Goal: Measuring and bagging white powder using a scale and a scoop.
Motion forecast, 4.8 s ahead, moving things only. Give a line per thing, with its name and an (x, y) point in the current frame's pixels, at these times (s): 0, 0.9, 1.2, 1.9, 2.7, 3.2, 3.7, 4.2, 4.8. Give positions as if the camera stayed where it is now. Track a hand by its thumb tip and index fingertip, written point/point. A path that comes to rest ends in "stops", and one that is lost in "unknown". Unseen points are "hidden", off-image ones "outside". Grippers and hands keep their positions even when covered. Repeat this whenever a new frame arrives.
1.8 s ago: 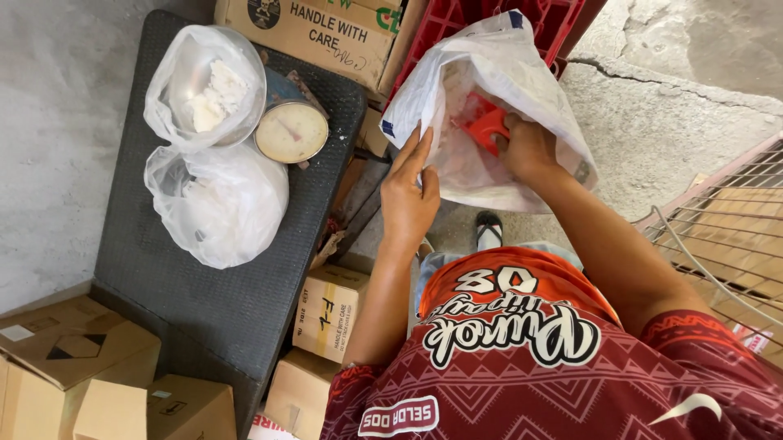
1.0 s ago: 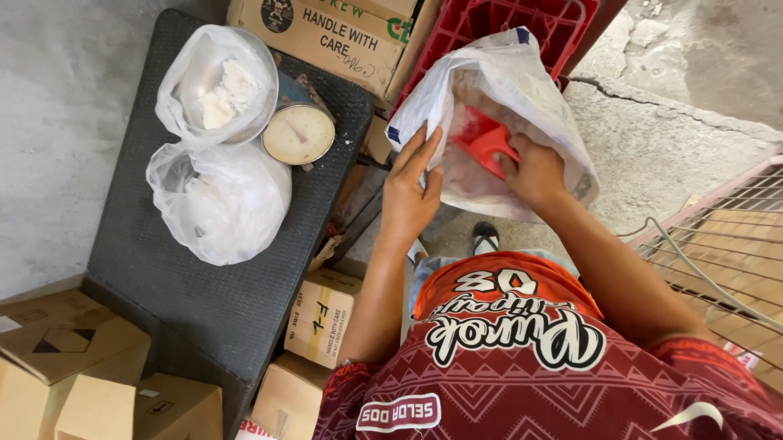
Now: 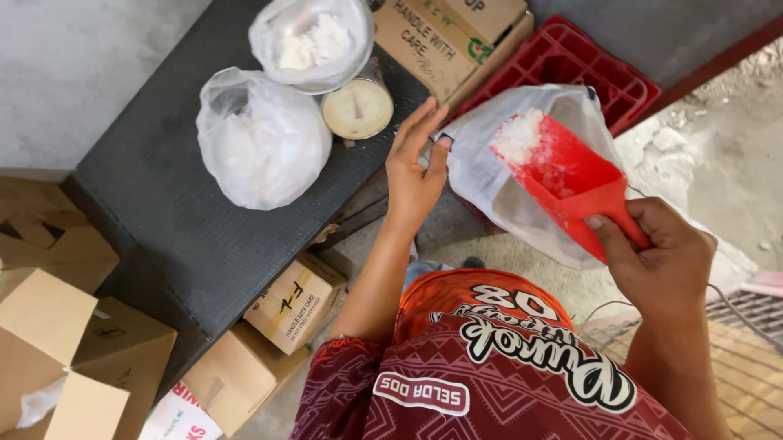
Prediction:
red plastic scoop: (570, 181) (325, 25) (304, 21) outside (598, 147) (582, 194) (581, 147) (559, 150) (567, 182)
left hand: (446, 138)/(445, 109) (323, 106)/(324, 81) (319, 99)/(325, 78) (268, 64)/(258, 35) (454, 118)/(462, 96) (561, 164)/(585, 126) (551, 157)/(577, 112) (548, 158)/(573, 111) (537, 157)/(564, 120)
right hand: (602, 216)/(614, 220) (341, 32)/(354, 15) (322, 23)/(326, 8) (353, 15)/(363, 6) (630, 189)/(640, 197) (589, 224)/(606, 218) (561, 180)/(576, 173) (562, 172)/(573, 166) (584, 207)/(596, 203)

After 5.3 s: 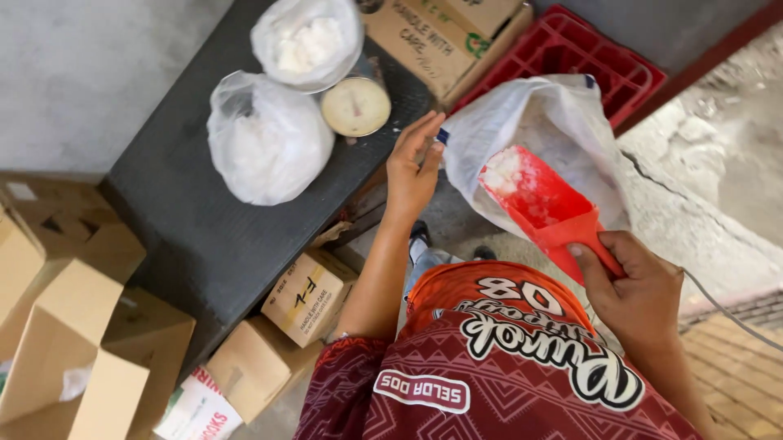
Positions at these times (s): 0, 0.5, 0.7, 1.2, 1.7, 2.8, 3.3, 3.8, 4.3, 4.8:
red plastic scoop: (546, 208) (414, 150) (366, 122) (291, 35) (295, 25) (435, 77) (596, 179) (528, 171) (519, 157) (518, 158)
left hand: (440, 144)/(440, 118) (352, 153)/(343, 126) (301, 145)/(286, 120) (288, 96)/(264, 66) (282, 85)/(254, 57) (376, 103)/(354, 63) (466, 126)/(465, 97) (478, 166)/(500, 128) (482, 158)/(509, 123) (488, 157)/(513, 122)
right hand: (577, 244)/(591, 240) (439, 171)/(456, 160) (388, 140)/(404, 131) (298, 45)/(314, 32) (318, 25)/(319, 20) (464, 104)/(485, 100) (627, 206)/(639, 215) (536, 189)/(550, 180) (522, 172)/(531, 166) (524, 175)/(532, 170)

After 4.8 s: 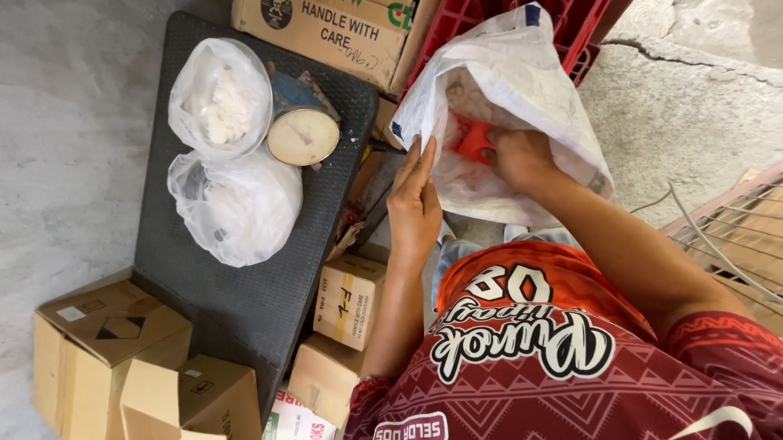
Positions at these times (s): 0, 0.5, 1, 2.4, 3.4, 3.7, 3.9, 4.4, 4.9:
red plastic scoop: (473, 139) (499, 190) (440, 215) (171, 122) (368, 144) (523, 162) (544, 190) (499, 134) (499, 133)
left hand: (425, 180)/(432, 139) (415, 177)/(405, 143) (325, 195)/(294, 171) (196, 180)/(169, 166) (273, 189)/(226, 163) (371, 173)/(342, 136) (397, 167)/(378, 131) (429, 177)/(420, 143) (433, 174)/(421, 138)
right hand: (486, 156)/(494, 146) (526, 213)/(543, 199) (480, 240)/(494, 222) (189, 111)/(186, 103) (408, 174)/(419, 176) (564, 206)/(572, 207) (580, 224)/(591, 221) (508, 154)/(523, 144) (503, 156)/(516, 145)

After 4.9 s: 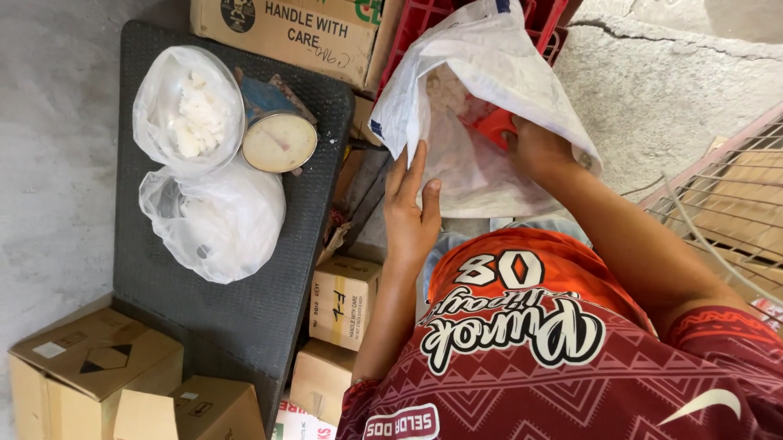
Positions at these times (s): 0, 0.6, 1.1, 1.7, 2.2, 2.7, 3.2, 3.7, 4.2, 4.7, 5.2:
red plastic scoop: (492, 125) (482, 114) (480, 123) (531, 182) (453, 201) (237, 151) (174, 116) (176, 131) (184, 119) (346, 112) (495, 144)
left hand: (437, 178)/(421, 143) (437, 178)/(422, 143) (437, 184)/(420, 150) (417, 190)/(407, 161) (324, 212)/(312, 195) (186, 206)/(137, 199) (178, 186)/(137, 179) (165, 196)/(124, 185) (168, 206)/(122, 199) (294, 210)/(250, 187) (402, 215)/(369, 183)
right hand: (499, 148)/(511, 135) (496, 143)/(507, 129) (493, 137)/(503, 121) (556, 219)/(573, 209) (477, 247)/(483, 236) (236, 183)/(250, 169) (168, 144)/(162, 129) (169, 153)/(169, 139) (183, 146)/(188, 131) (356, 151)/(374, 155) (509, 178)/(533, 168)

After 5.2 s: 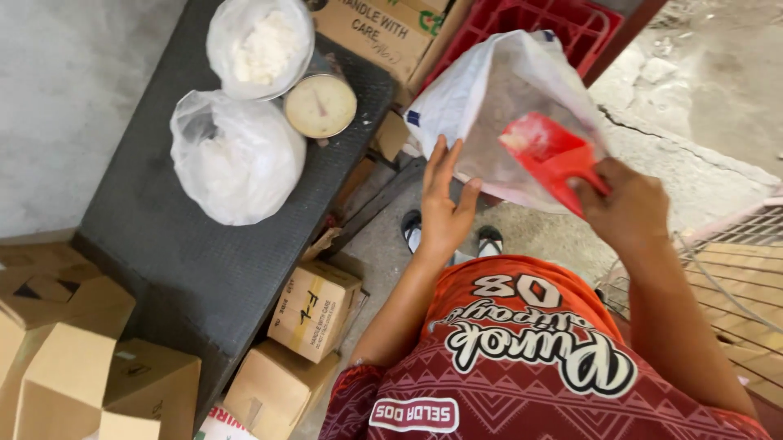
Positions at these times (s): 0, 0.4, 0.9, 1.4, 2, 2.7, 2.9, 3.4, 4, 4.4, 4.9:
red plastic scoop: (553, 159) (521, 145) (530, 153) (530, 153) hidden hidden hidden hidden hidden hidden hidden
small clear plastic bag of white powder: (259, 45) (259, 45) (259, 45) (259, 45) (262, 64) (257, 78) (291, 74) (290, 70) (289, 73) (289, 80) (278, 88)
left hand: (476, 181)/(460, 141) (486, 201)/(471, 165) (395, 205)/(372, 178) (269, 152)/(242, 125) (193, 120)/(163, 92) (227, 88)/(166, 58) (287, 79)/(230, 48) (258, 64)/(256, 52) (261, 54)/(269, 49) (284, 70)/(284, 63) (267, 61)/(273, 67)
right hand: (572, 181)/(593, 179) (546, 167)/(552, 148) (444, 189)/(441, 173) (306, 77)/(305, 57) outside (210, 41)/(204, 36) (175, 50)/(170, 45) (231, 57)/(218, 27) (175, 7)/outside (197, 7)/(192, 5) (196, 47)/(182, 30)

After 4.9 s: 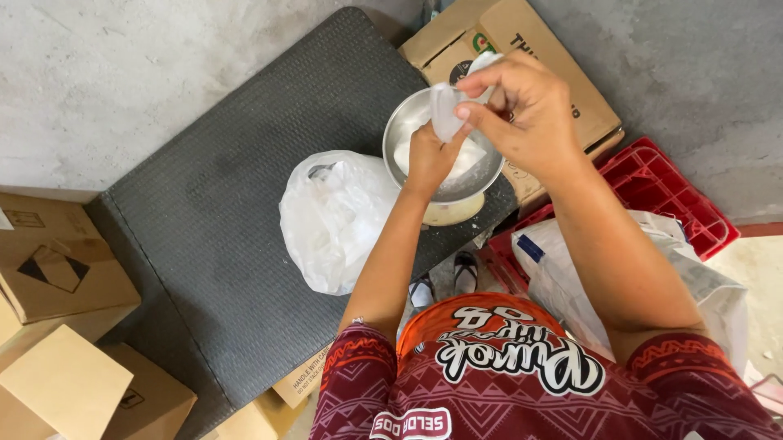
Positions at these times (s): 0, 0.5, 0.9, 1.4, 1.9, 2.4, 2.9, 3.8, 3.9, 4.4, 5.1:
small clear plastic bag of white powder: (445, 142) (441, 152) (454, 150) (491, 94) (456, 153) (450, 135) (454, 141) (446, 148) (447, 147) (446, 148) (452, 144)
left hand: (469, 124)/(462, 126) (470, 139)/(463, 120) (455, 150)/(450, 139) (480, 107)/(490, 96) (450, 139)/(459, 132) (436, 117)/(448, 102) (453, 126)/(457, 118) (451, 139)/(446, 139) (446, 133)/(443, 134) (442, 134)/(434, 127) (448, 171)/(424, 120)
right hand: (463, 109)/(467, 89) (450, 150)/(443, 127) (503, 140)/(505, 147) (454, 200)/(446, 220) (490, 132)/(479, 122) (457, 132)/(454, 123) (456, 142)/(455, 133) (455, 140)/(459, 135) (454, 142)/(459, 134) (450, 135)/(456, 133) (485, 124)/(491, 117)

